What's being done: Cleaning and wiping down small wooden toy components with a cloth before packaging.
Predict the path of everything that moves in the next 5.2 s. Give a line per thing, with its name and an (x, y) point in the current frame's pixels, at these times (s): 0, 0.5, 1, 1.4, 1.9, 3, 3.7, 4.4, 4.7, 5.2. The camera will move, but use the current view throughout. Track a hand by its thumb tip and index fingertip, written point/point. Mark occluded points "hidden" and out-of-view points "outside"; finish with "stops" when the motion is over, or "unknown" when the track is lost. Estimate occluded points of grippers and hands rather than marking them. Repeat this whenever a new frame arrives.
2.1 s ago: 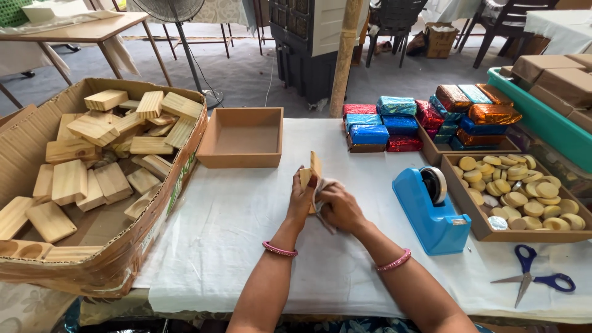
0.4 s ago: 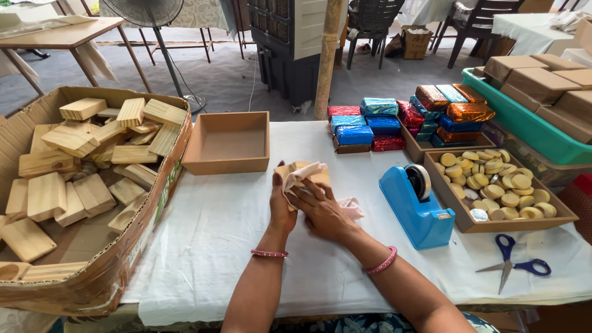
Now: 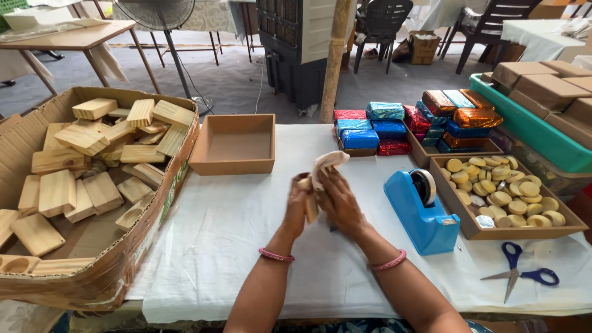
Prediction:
wooden block with swivel lid and two round recesses: (310, 194) (314, 202) (308, 165) (297, 173) (309, 189) (312, 201) (307, 194) stops
pale pink wiping cloth: (327, 168) (329, 163) (327, 172) (313, 199) (317, 191) (333, 171) (336, 183) (329, 190) (332, 201) (336, 207)
left hand: (302, 183)/(305, 173) (308, 183)/(316, 175) (288, 176)/(299, 169) (293, 177)/(285, 160) (300, 178)/(307, 172) (303, 181)/(314, 175) (293, 177)/(304, 175) (284, 181)/(304, 177) (286, 179)/(303, 178) (292, 179)/(307, 179)
right hand: (326, 191)/(325, 170) (327, 185)/(327, 163) (323, 191)/(326, 177) (311, 207)/(308, 191) (315, 204)/(311, 189) (317, 193)/(322, 165) (334, 182)/(336, 162) (318, 198)/(316, 177) (337, 180)/(336, 163) (335, 181)/(335, 162)

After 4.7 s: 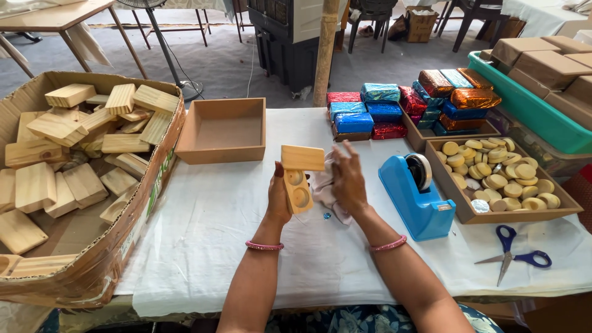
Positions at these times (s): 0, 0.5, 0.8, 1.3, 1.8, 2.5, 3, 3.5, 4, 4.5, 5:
wooden block with swivel lid and two round recesses: (299, 179) (302, 182) (299, 189) (295, 179) (273, 173) (307, 180) (296, 168) (296, 169) (305, 175) (311, 190) (313, 185)
pale pink wiping cloth: (327, 187) (331, 192) (312, 159) (320, 174) (318, 207) (331, 203) (310, 199) (304, 197) (321, 209) (335, 200) (330, 207)
left hand: (279, 164)/(296, 163) (285, 165)/(300, 164) (289, 165)/(303, 163) (272, 163)/(295, 159) (244, 165)/(266, 154) (290, 168)/(298, 157) (278, 165)/(290, 155) (273, 161)/(282, 149) (298, 169)/(306, 157) (310, 187)/(321, 169) (326, 198)/(320, 176)
right hand: (331, 165)/(331, 147) (329, 166)/(330, 146) (313, 179)/(313, 155) (317, 172)/(315, 150) (308, 200)/(307, 196) (324, 165)/(324, 161) (299, 213)/(293, 174) (308, 206)/(292, 178) (318, 174)/(324, 149) (325, 179)/(316, 165) (328, 164)/(315, 161)

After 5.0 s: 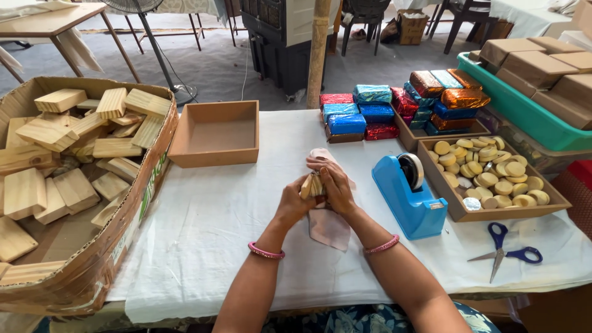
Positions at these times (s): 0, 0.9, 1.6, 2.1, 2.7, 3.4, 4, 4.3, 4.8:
wooden block with swivel lid and two round recesses: (312, 186) (306, 180) (281, 169) (294, 175) (296, 183) (289, 177) (293, 178) (287, 172) (294, 188)
pale pink wiping cloth: (328, 208) (335, 214) (312, 200) (317, 202) (321, 196) (317, 188) (331, 190) (299, 177) (316, 182)
left hand: (324, 199)/(318, 177) (299, 172)/(302, 165) (274, 165)/(263, 150) (289, 168)/(280, 150) (278, 165)/(296, 154) (276, 164)/(283, 155) (281, 167)/(290, 157) (273, 165)/(282, 154) (279, 168)/(291, 160)
right hand: (326, 165)/(314, 162) (333, 158)/(325, 161) (304, 197)/(299, 180) (312, 199)/(308, 184) (314, 170)/(317, 151) (307, 182)/(302, 168) (307, 180)/(308, 156) (291, 195)/(282, 177) (305, 182)/(301, 173)

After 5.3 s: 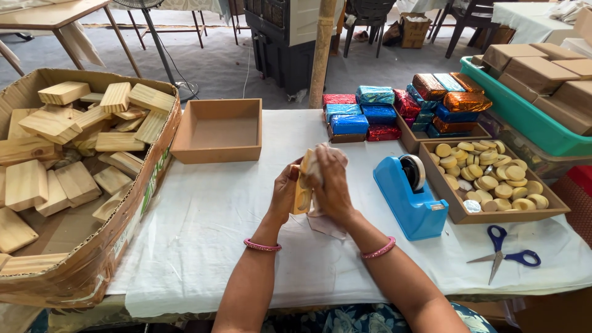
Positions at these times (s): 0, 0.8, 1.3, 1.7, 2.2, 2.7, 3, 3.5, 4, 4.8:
wooden block with swivel lid and two round recesses: (302, 187) (282, 172) (287, 174) (282, 171) (309, 180) (289, 171) (307, 170) (310, 178) (293, 179) (302, 184)
pale pink wiping cloth: (319, 187) (301, 177) (314, 199) (301, 173) (323, 202) (316, 200) (333, 193) (321, 193) (318, 199) (327, 171)
left hand: (294, 167)/(306, 159) (266, 163)/(282, 152) (290, 168)/(281, 152) (272, 163)/(277, 150) (322, 187)/(303, 151) (291, 171)/(284, 155) (308, 178)/(292, 163) (318, 185)/(306, 171) (289, 164)/(267, 150) (307, 191)/(296, 178)
right hand: (310, 175)/(314, 151) (292, 206)/(287, 173) (304, 183)/(306, 158) (293, 201)/(299, 162) (320, 175)/(315, 164) (300, 186)/(303, 165) (328, 161)/(327, 153) (320, 167)/(312, 158) (300, 187)/(304, 167) (311, 183)/(310, 169)

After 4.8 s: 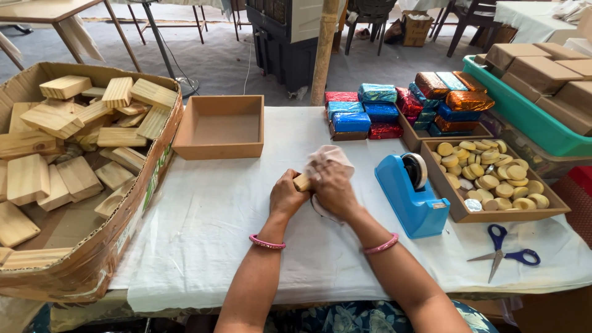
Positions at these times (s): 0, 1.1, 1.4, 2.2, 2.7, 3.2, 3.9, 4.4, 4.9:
wooden block with swivel lid and two round recesses: (303, 181) (301, 163) (295, 170) (300, 182) (307, 178) (317, 183) (289, 183) (286, 181) (316, 175)
pale pink wiping cloth: (328, 168) (312, 215) (317, 208) (317, 177) (320, 191) (328, 202) (303, 186) (314, 227) (329, 195)
left hand: (309, 189)/(297, 175) (301, 169)/(295, 162) (303, 172)/(278, 154) (308, 191)/(283, 155) (309, 188)/(303, 171) (320, 192)/(311, 172) (287, 171)/(291, 161) (282, 167)/(276, 156) (309, 177)/(307, 170)
right hand: (312, 180)/(311, 166) (318, 168)/(304, 168) (314, 170)/(310, 163) (307, 186)/(307, 175) (316, 174)/(314, 163) (328, 165)/(315, 163) (299, 186)/(298, 162) (305, 178)/(293, 179) (336, 162)/(336, 156)

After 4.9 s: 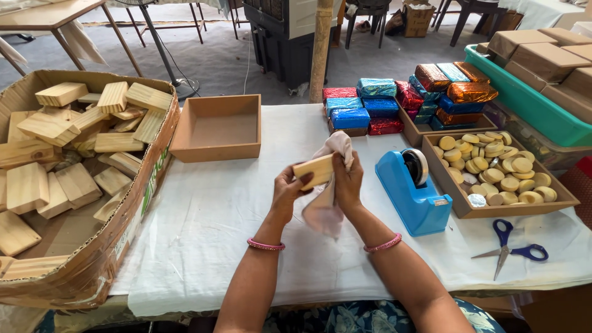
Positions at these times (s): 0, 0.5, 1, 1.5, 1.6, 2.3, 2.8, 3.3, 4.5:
wooden block with swivel lid and two round recesses: (315, 170) (295, 180) (291, 181) (304, 179) (292, 187) (317, 186) (318, 181) (320, 179) (301, 182)
pale pink wiping cloth: (329, 190) (304, 165) (299, 167) (318, 156) (301, 170) (321, 165) (321, 161) (324, 171) (315, 180)
left hand: (308, 173)/(307, 166) (290, 169)/(302, 157) (289, 170)/(299, 157) (296, 171)/(309, 160) (282, 170)/(303, 157) (322, 194)/(319, 172) (325, 195)/(317, 166) (323, 195)/(314, 161) (298, 168)/(281, 151)
right hand: (335, 157)/(335, 151) (293, 197)/(289, 163) (292, 193)/(295, 158) (300, 185)/(309, 151) (285, 207)/(284, 172) (330, 158)/(319, 157) (319, 163)/(320, 161) (330, 151)/(320, 159) (314, 163)/(303, 166)

